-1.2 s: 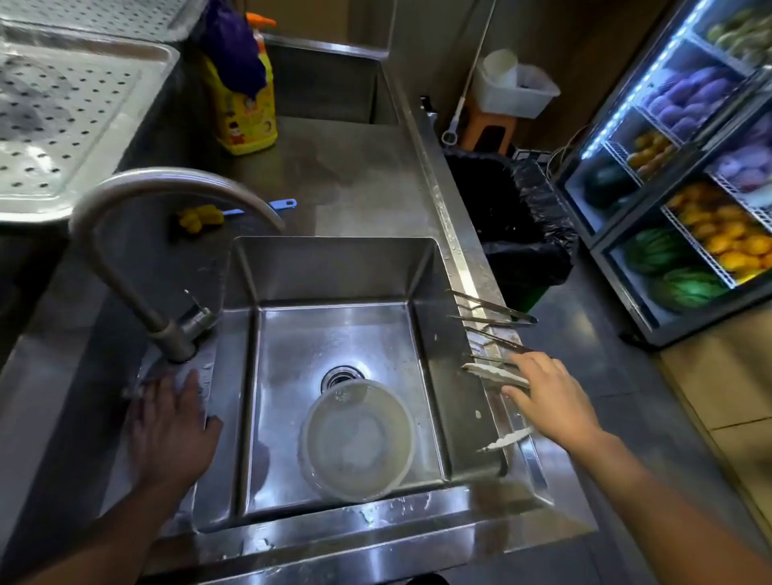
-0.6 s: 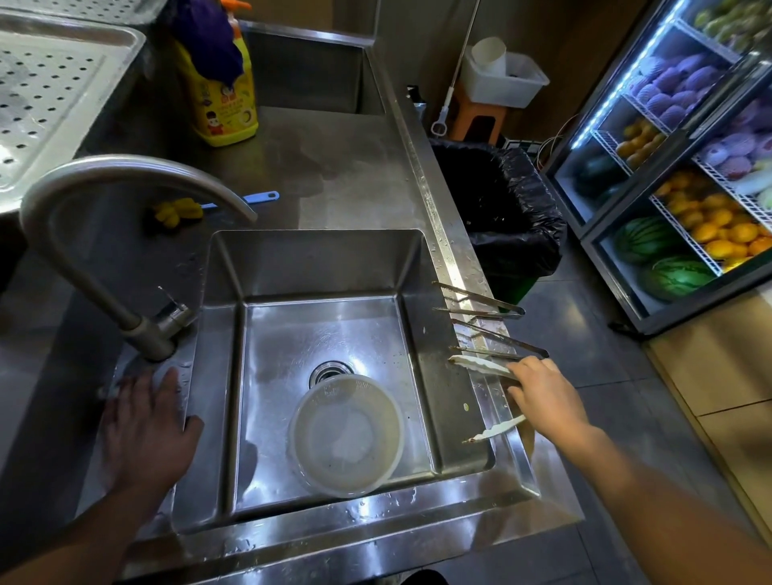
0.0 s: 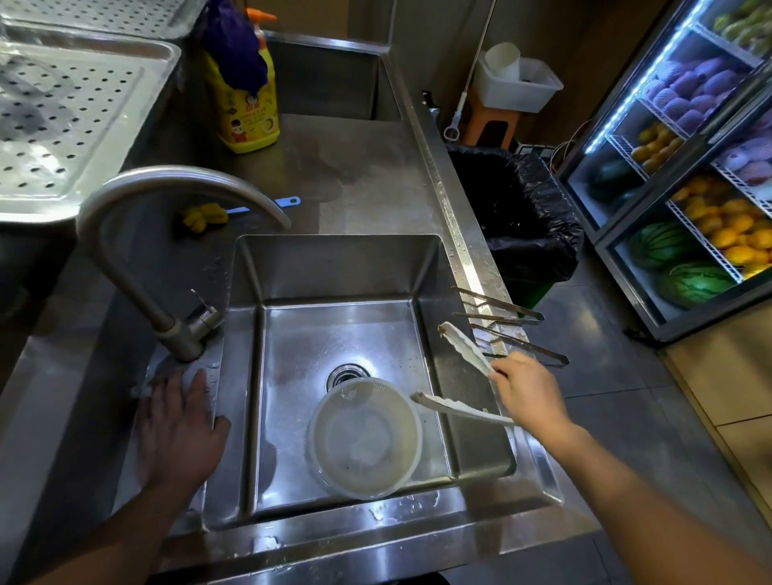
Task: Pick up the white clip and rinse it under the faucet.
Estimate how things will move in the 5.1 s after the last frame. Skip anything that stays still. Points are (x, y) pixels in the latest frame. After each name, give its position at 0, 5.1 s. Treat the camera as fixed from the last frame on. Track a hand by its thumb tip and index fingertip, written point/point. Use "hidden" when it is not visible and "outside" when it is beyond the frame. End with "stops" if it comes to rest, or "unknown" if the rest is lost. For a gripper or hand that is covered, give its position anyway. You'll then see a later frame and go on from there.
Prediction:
white plastic tongs: (480, 384) (199, 398)
left hand: (219, 423)/(198, 380) (216, 467)/(220, 419)
right hand: (493, 373)/(491, 381) (304, 315)/(294, 318)

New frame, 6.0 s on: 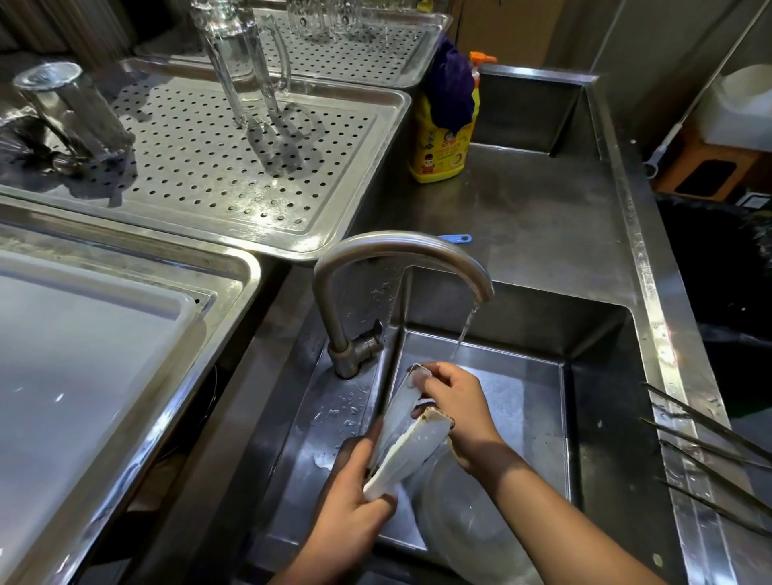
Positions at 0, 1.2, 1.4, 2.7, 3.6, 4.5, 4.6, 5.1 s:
white plastic tongs: (402, 444) (410, 413) (418, 395) (414, 399) (416, 373) (421, 384) (419, 382) (431, 380)
left hand: (389, 505)/(391, 419) (406, 473)/(420, 440) (425, 462)/(429, 433) (418, 462)/(419, 451) (424, 436)/(427, 416) (418, 428)/(427, 393) (417, 426)/(431, 391) (432, 419)/(444, 376)
right hand: (412, 378)/(406, 378) (430, 384)/(425, 376) (454, 364)/(444, 371) (448, 377)/(435, 375) (423, 387)/(425, 367) (433, 387)/(434, 367) (430, 401)/(433, 372) (440, 374)/(441, 373)

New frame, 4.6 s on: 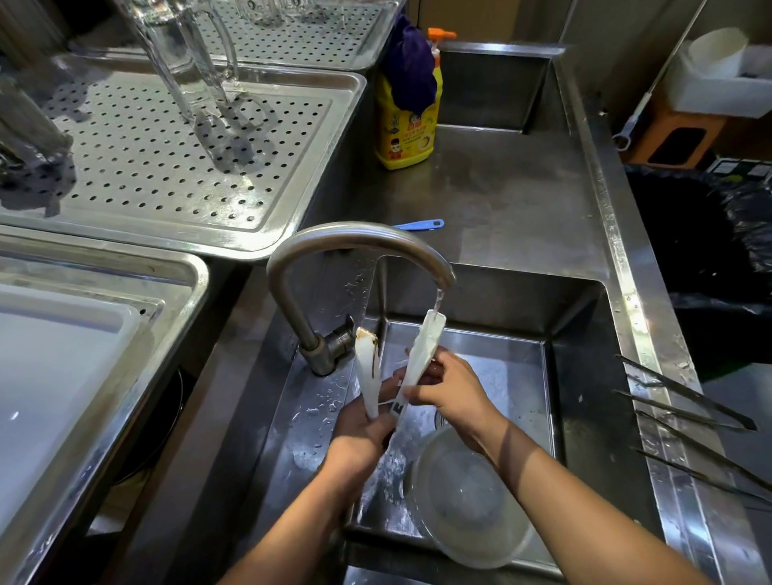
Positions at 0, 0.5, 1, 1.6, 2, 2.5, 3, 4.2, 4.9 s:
white plastic tongs: (393, 374) (406, 371) (390, 381) (410, 388) (387, 383) (408, 387) (419, 383) (414, 324) (415, 366)
left hand: (394, 418)/(406, 382) (408, 410)/(418, 366) (410, 417)/(408, 383) (436, 438)/(426, 412) (419, 397)/(410, 397) (438, 404)/(432, 404) (445, 392)/(445, 396) (401, 324)/(409, 334) (415, 371)/(434, 386)
right hand: (406, 393)/(408, 363) (415, 365)/(416, 363) (423, 340)/(409, 320) (466, 298)/(439, 338) (415, 296)/(386, 340) (428, 300)/(410, 318) (421, 315)/(421, 330) (444, 323)/(436, 322) (447, 329)/(435, 337)

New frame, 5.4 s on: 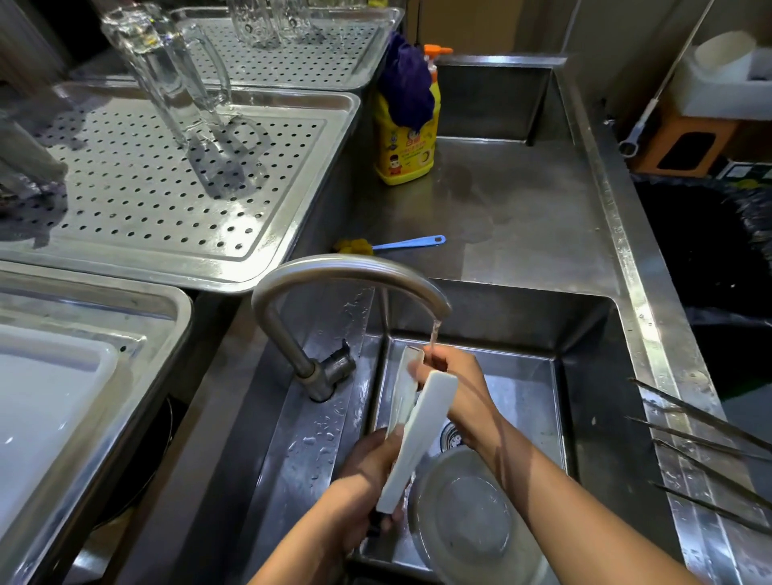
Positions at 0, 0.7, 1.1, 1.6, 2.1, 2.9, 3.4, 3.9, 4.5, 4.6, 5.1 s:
white plastic tongs: (411, 434) (412, 427) (399, 405) (395, 396) (397, 391) (390, 417) (417, 405) (412, 407) (411, 406) (420, 412) (428, 408)
left hand: (406, 432)/(417, 448) (406, 443)/(425, 446) (394, 421)/(424, 426) (403, 454)/(418, 438) (399, 435)/(418, 427) (402, 425)/(424, 431) (443, 433)/(443, 394) (420, 460)/(430, 385) (430, 470)/(442, 431) (432, 477)/(448, 435) (433, 458)/(428, 394)
right hand: (412, 355)/(426, 378) (411, 358)/(422, 370) (417, 368)/(420, 356) (399, 388)/(413, 353) (418, 440)/(404, 388) (446, 355)/(433, 340) (409, 388)/(415, 338) (415, 351)/(414, 352) (418, 350)/(403, 342) (431, 333)/(408, 352) (427, 320)/(411, 354)

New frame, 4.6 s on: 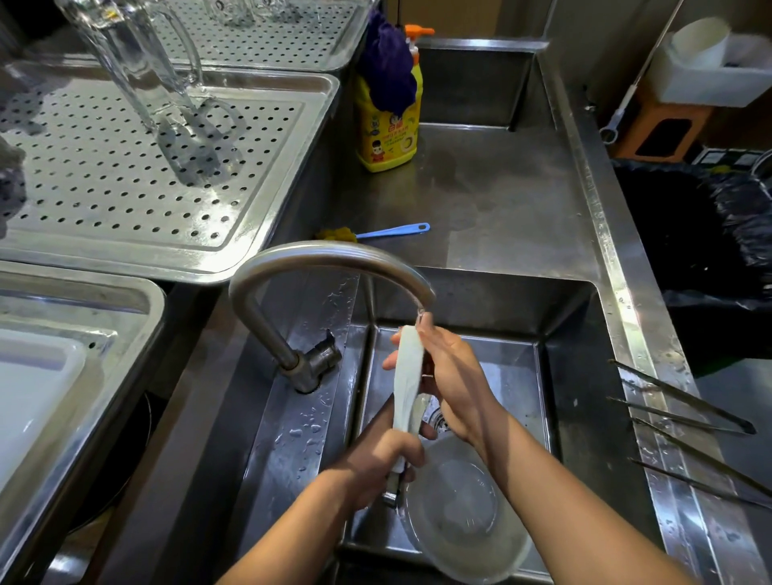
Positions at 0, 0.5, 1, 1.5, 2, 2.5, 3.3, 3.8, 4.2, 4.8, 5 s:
white plastic tongs: (405, 400) (414, 396) (423, 394) (420, 379) (405, 369) (441, 348) (407, 361) (444, 331) (450, 366) (391, 302) (403, 315)
left hand: (419, 464)/(434, 422) (419, 445)/(414, 383) (441, 448)/(442, 408) (435, 416)/(437, 364) (439, 373)/(430, 350) (441, 363)/(424, 351) (433, 362)/(429, 345) (422, 305)/(418, 305) (441, 333)/(442, 315) (339, 432)/(346, 414) (335, 467)/(338, 414)
right hand: (415, 321)/(392, 341) (411, 308)/(396, 343) (430, 289)/(397, 336) (432, 279)/(406, 321) (414, 333)/(410, 333) (446, 359)/(445, 350) (441, 367)/(409, 402) (426, 377)/(450, 360) (429, 409)/(441, 381) (396, 295)/(370, 319) (406, 305)/(386, 334)

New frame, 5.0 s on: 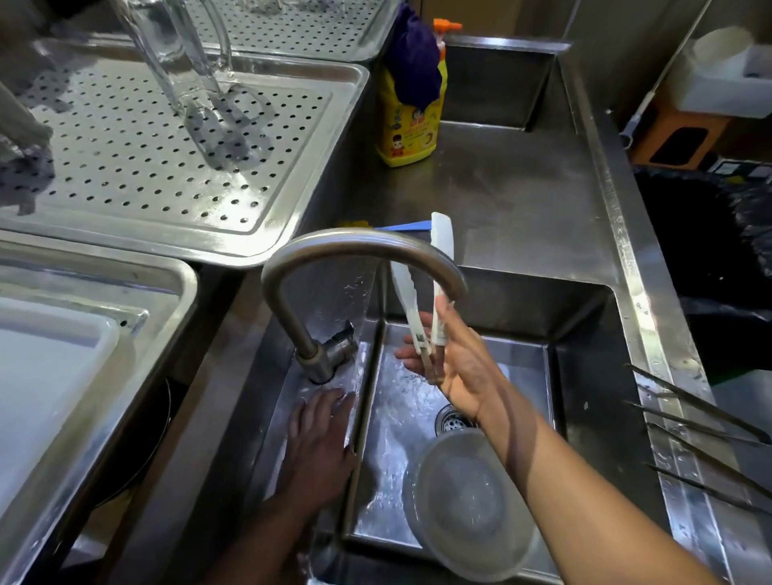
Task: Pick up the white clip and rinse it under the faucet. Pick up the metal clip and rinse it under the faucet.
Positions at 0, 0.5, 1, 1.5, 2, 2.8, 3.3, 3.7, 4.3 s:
white plastic tongs: (427, 308) (494, 419) (489, 504) (481, 511) (489, 522) stops
metal tongs: (712, 475) (712, 475) (712, 475) (712, 475) (712, 475) (694, 465) (671, 470) (526, 466) (474, 440)
left hand: (348, 457)/(351, 405) (341, 447)/(338, 394) (338, 447)/(338, 393) (340, 445)/(338, 391) (342, 450)/(341, 392) (344, 453)/(340, 398) (342, 451)/(337, 397) (433, 468)/(428, 430) (465, 458)/(461, 487)
right hand: (430, 298)/(407, 327) (494, 426)/(491, 445) (476, 518)/(511, 506) (491, 546)/(503, 518) (496, 503)/(510, 473) (695, 504)/(718, 457) (662, 501)/(678, 469) (509, 465)/(519, 458) (515, 377)/(495, 400)

